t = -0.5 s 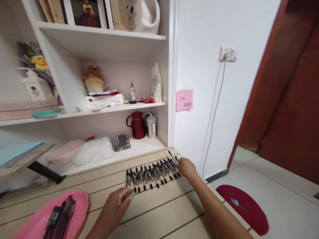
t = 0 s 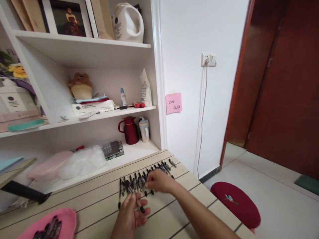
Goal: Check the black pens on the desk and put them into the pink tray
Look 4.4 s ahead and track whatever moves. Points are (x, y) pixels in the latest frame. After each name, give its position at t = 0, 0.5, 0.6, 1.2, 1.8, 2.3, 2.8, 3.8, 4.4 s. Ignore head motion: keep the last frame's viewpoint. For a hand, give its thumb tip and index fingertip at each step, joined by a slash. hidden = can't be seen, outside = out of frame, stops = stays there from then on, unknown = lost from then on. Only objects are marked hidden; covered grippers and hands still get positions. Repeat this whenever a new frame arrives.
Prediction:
left hand: (138, 192)/(140, 196) (144, 200)/(147, 207) (145, 201)/(148, 208) (149, 204)/(151, 210) stops
right hand: (150, 183)/(151, 185) (177, 167)/(177, 161) (178, 167)/(177, 162) (154, 170)/(154, 169) (146, 181)/(144, 175) (148, 183)/(144, 179) (144, 184)/(145, 183) stops

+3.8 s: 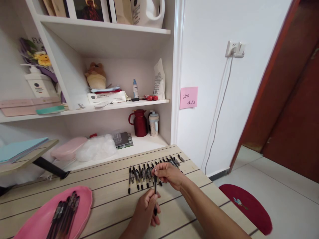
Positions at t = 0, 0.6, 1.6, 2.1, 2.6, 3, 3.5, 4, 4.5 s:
black pen: (156, 191) (155, 191) (152, 185) (149, 183) (151, 184) (151, 184) (150, 183) (148, 179) (83, 190)
clear and black pen cap: (180, 158) (180, 158) (183, 160) (181, 157) (160, 158) (158, 163) (153, 169) (150, 167) (85, 179)
left hand: (158, 194)/(160, 199) (158, 194)/(160, 199) (154, 191)/(155, 191) (149, 190)/(152, 184) (150, 192)/(154, 185) (150, 191)/(155, 185) (150, 193)/(153, 190) (148, 190)/(152, 187) (83, 201)/(85, 204)
right hand: (153, 175)/(156, 174) (154, 174)/(155, 173) (187, 162)/(185, 161) (181, 161)/(181, 159) (159, 160)/(161, 154) (157, 166)/(158, 160) (152, 175)/(152, 169) (155, 168)/(153, 162) (163, 162)/(163, 163)

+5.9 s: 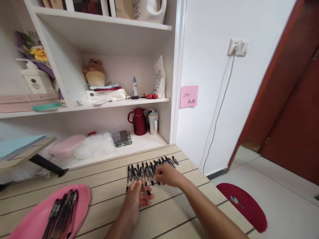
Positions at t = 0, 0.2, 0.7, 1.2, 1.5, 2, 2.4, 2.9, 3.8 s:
black pen: (145, 188) (144, 189) (146, 189) (153, 190) (155, 192) (155, 190) (155, 189) (153, 185) (151, 183)
left hand: (143, 179)/(144, 183) (144, 180)/(145, 185) (146, 181)/(148, 186) (156, 191)/(157, 191) (157, 193)/(159, 194) (158, 195)/(160, 191) (158, 194)/(160, 189) (156, 192)/(158, 187) (152, 190)/(154, 183)
right hand: (159, 177)/(159, 180) (178, 162)/(177, 161) (181, 166)/(179, 161) (167, 162)/(166, 161) (156, 163)/(156, 161) (156, 169)/(155, 163) (156, 171)/(154, 163) (154, 171)/(157, 171) (152, 169)/(156, 169)

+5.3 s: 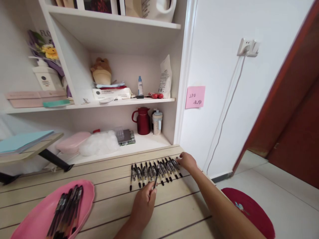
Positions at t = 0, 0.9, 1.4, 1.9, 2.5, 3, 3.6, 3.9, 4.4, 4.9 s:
black pen: (156, 181) (157, 180) (156, 180) (147, 170) (73, 201) hidden hidden hidden hidden hidden
clear and black pen cap: (178, 159) (162, 159) (159, 167) (147, 159) (73, 193) hidden hidden hidden hidden hidden
black pen: hidden hidden hidden hidden (175, 168) (175, 168) (163, 165) (144, 186) (145, 186) (153, 187)
left hand: (156, 190)/(158, 185) (157, 190)/(160, 187) (156, 191)/(160, 187) (148, 181)/(150, 178) (70, 213)/(72, 210) (92, 200)/(91, 199) (152, 186)/(151, 183) (148, 184)/(149, 188) (150, 184)/(149, 186) (155, 195)/(156, 190)
right hand: (179, 159)/(179, 158) (161, 162)/(162, 161) (159, 173)/(156, 169) (161, 165)/(159, 162) (167, 162)/(166, 163) (182, 167)/(183, 169) (168, 177)/(171, 180) (157, 187)/(159, 191) (180, 169)/(179, 164) (169, 163)/(168, 162)

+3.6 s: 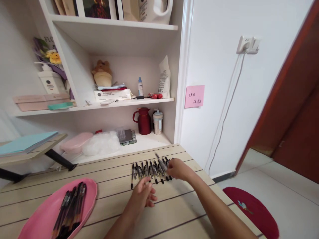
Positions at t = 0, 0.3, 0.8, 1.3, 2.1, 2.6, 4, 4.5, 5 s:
black pen: (162, 164) (144, 184) (145, 183) (153, 185) stops
left hand: (151, 183)/(151, 180) (148, 182)/(149, 185) (150, 182)/(149, 184) (155, 193)/(156, 188) stops
right hand: (168, 175)/(171, 178) (156, 185)/(158, 188) (180, 168)/(179, 163) (169, 161)/(167, 160) (157, 169)/(155, 166) (156, 169)/(158, 169) stops

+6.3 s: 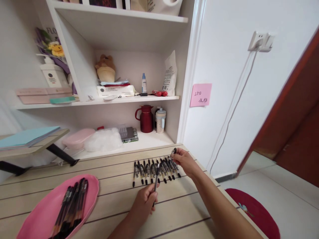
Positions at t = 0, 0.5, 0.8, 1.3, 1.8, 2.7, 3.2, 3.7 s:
black pen: (156, 184) (158, 183) (157, 183) (157, 184) (130, 174) (80, 187) hidden hidden
clear and black pen cap: (173, 153) (162, 162) (160, 166) (159, 169) (131, 159) hidden hidden hidden
black pen: hidden hidden hidden hidden (168, 174) (174, 167) (146, 168) (150, 180)
left hand: (156, 193)/(158, 185) (158, 194)/(160, 185) (157, 195)/(160, 186) (158, 195)/(161, 188) (129, 186)/(132, 184) (89, 197)/(91, 191) (154, 172)/(154, 173) (153, 176)/(154, 180)
right hand: (172, 156)/(173, 156) (161, 166)/(161, 161) (158, 173)/(158, 169) (158, 175)/(157, 172) (161, 166)/(162, 168) (179, 174)/(180, 173) (158, 182)/(160, 185) (177, 167)/(178, 163)

